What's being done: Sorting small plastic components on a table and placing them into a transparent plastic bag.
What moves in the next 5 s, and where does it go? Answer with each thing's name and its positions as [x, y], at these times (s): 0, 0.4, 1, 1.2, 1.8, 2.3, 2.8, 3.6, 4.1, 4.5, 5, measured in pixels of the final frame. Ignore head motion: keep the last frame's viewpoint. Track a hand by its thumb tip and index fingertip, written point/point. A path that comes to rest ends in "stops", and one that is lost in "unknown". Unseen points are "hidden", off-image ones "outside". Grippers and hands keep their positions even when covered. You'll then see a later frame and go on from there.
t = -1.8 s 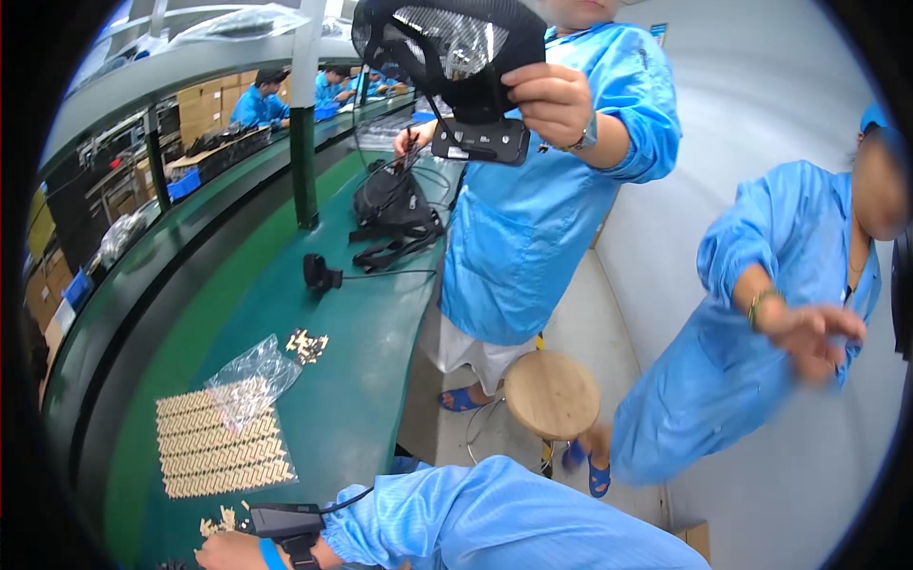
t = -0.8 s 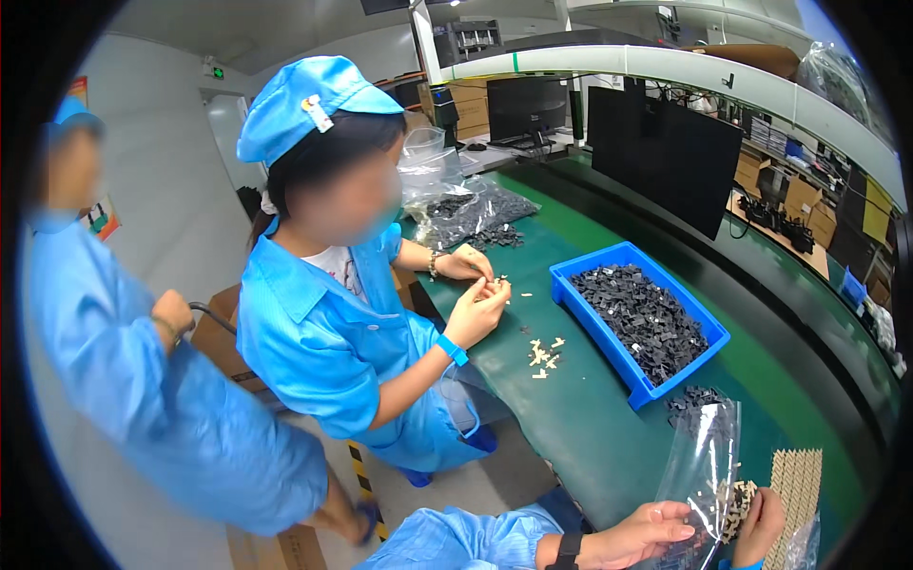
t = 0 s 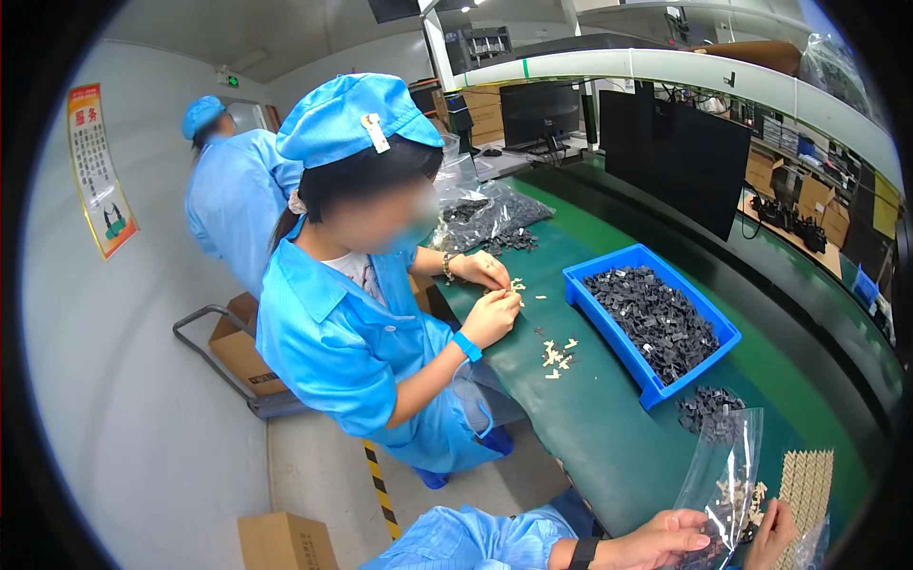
large transparent plastic bag: [720, 492] [694, 484] [686, 493] [681, 497] [671, 490] [674, 492] [675, 486] [679, 484] [676, 488] [682, 480] [688, 471]
left hand: [709, 545]/[726, 532] [666, 526]/[680, 508] [675, 513]/[695, 488] [675, 517]/[685, 488] [667, 531]/[670, 497] [663, 534]/[678, 498] [660, 520]/[663, 503] [652, 523]/[669, 498] [648, 519]/[666, 493] [655, 518]/[675, 490] [667, 507]/[692, 476]
right hand: [774, 505]/[772, 505] [768, 505]/[775, 497] [691, 547]/[706, 530] [686, 544]/[708, 530] [682, 544]/[708, 531] [682, 542]/[707, 528] [676, 544]/[704, 530] [691, 538]/[693, 535] [694, 538]/[690, 534] [696, 530]/[689, 529] [748, 501]/[750, 499]

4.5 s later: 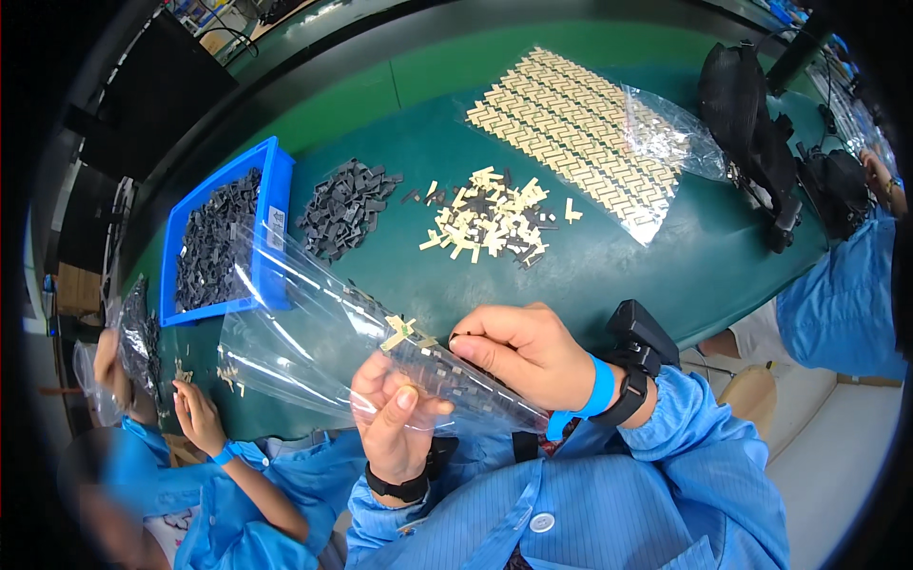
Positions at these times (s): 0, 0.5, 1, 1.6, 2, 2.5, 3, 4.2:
large transparent plastic bag: [364, 342] [352, 334] [343, 348] [345, 341] [348, 346] [347, 378] [337, 399] [359, 319]
left hand: [405, 393]/[387, 341] [393, 380]/[365, 326] [386, 377]/[356, 326] [380, 364]/[356, 313] [381, 369]/[360, 321] [371, 391]/[356, 351] [325, 415]/[359, 394] [423, 356]/[409, 322]
right hand: [457, 345]/[453, 346] [475, 229]/[477, 219] [483, 224]/[508, 218] [449, 353]/[453, 316] [443, 349]/[441, 333] [441, 324]/[449, 321] [490, 206]/[511, 205] [441, 296]/[438, 277]

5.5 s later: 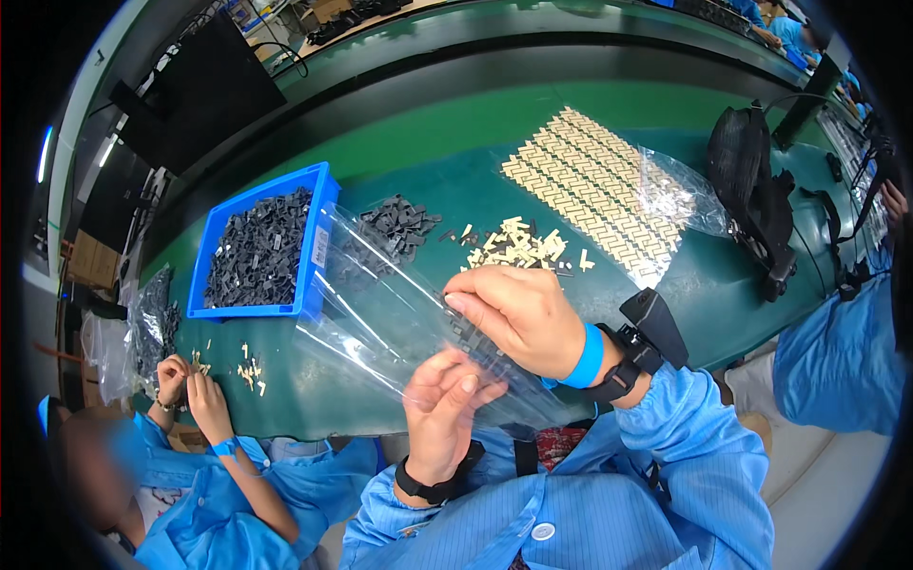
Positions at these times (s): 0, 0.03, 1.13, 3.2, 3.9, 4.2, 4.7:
large transparent plastic bag: [417, 325] [417, 325] [420, 341] [404, 339] [382, 342] [380, 346] [380, 355]
left hand: [466, 382]/[460, 349] [466, 382]/[461, 349] [467, 389]/[465, 353] [430, 364]/[418, 327] [434, 371]/[417, 329] [425, 373]/[413, 347] [430, 375]/[417, 362]
right hand: [455, 300]/[457, 290] [456, 300]/[457, 291] [505, 258]/[513, 254] [505, 375]/[501, 353] [479, 410]/[477, 362] [484, 400]/[483, 358] [495, 384]/[482, 359]

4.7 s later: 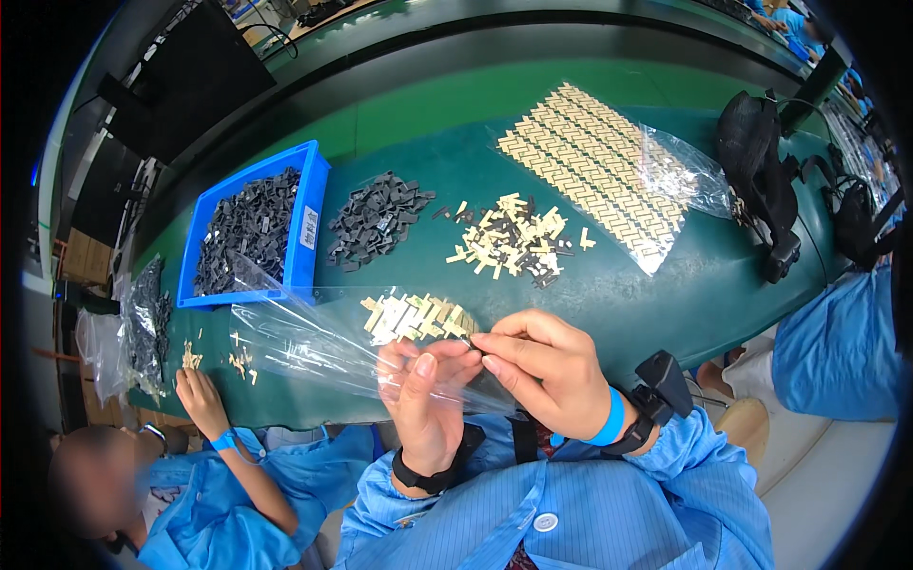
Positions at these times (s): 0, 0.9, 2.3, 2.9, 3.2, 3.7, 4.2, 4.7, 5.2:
large transparent plastic bag: [371, 339] [388, 323] [364, 318] [363, 285] [366, 240] [368, 237] [423, 268] [408, 274] [407, 296]
left hand: [424, 360]/[410, 346] [456, 360]/[431, 343] [449, 370]/[435, 326] [451, 354]/[437, 319] [452, 333]/[439, 299] [448, 330]/[438, 293] [485, 328]/[460, 290] [458, 328]/[450, 293] [435, 329]/[435, 295]
right hand: [493, 368]/[479, 342] [499, 315]/[489, 286] [425, 346]/[425, 321] [430, 323]/[436, 325] [440, 295]/[442, 299] [444, 274]/[458, 269] [485, 261]/[490, 268] [516, 219]/[528, 222] [514, 219]/[513, 204]

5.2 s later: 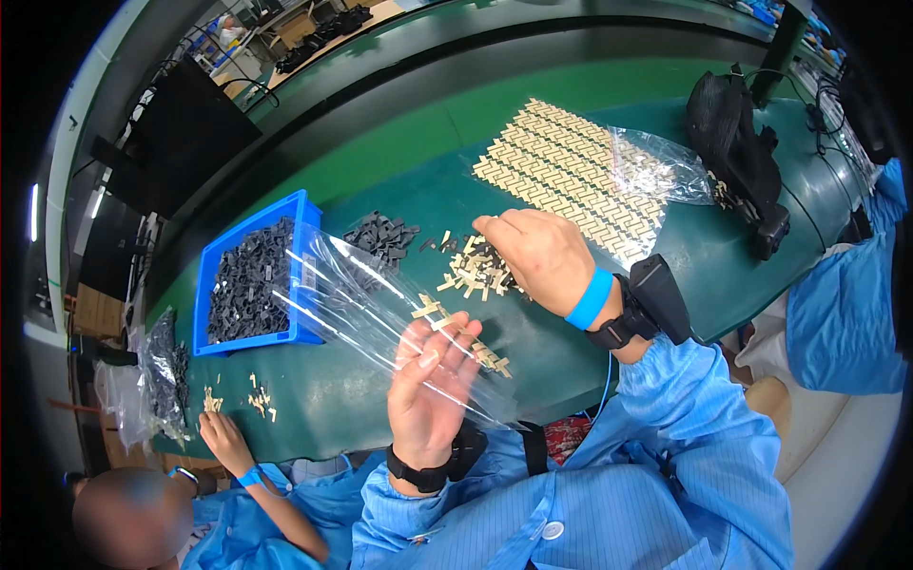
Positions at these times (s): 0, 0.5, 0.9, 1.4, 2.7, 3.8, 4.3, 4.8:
large transparent plastic bag: [399, 328] [397, 323] [391, 311] [391, 309] [370, 324] [367, 329] [376, 338] [298, 401]
left hand: [427, 356]/[426, 324] [443, 351]/[434, 329] [457, 338]/[436, 327] [457, 339]/[433, 335] [429, 347]/[404, 344] [412, 355]/[404, 342] [404, 369]/[401, 347] [329, 433]/[318, 405]
right hand: [493, 242]/[489, 228] [467, 238]/[499, 241] [448, 319]/[453, 283] [468, 254]/[468, 254] [461, 312]/[472, 313] [453, 341]/[486, 318] [454, 338]/[474, 339] [498, 230]/[518, 228]

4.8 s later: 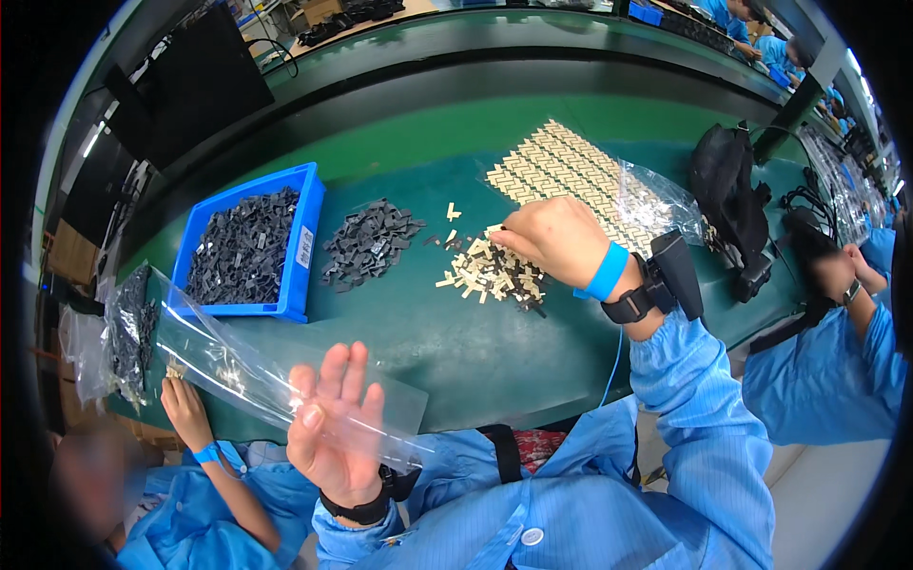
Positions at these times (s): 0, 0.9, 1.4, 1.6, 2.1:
large transparent plastic bag: [285, 378] [427, 224] [683, 199] [765, 242] hidden
round wooden stool: [732, 443] [732, 443] [732, 443] [732, 443] [703, 466]
left hand: [314, 416]/[307, 385] [475, 327]/[438, 257] [650, 294]/[609, 224] [640, 289]/[610, 218] [583, 322]/[583, 273]
right hand: [504, 237]/[523, 238] [585, 324]/[546, 254] [758, 297]/[740, 283] [787, 341]/[782, 328] [687, 493]/[683, 494]

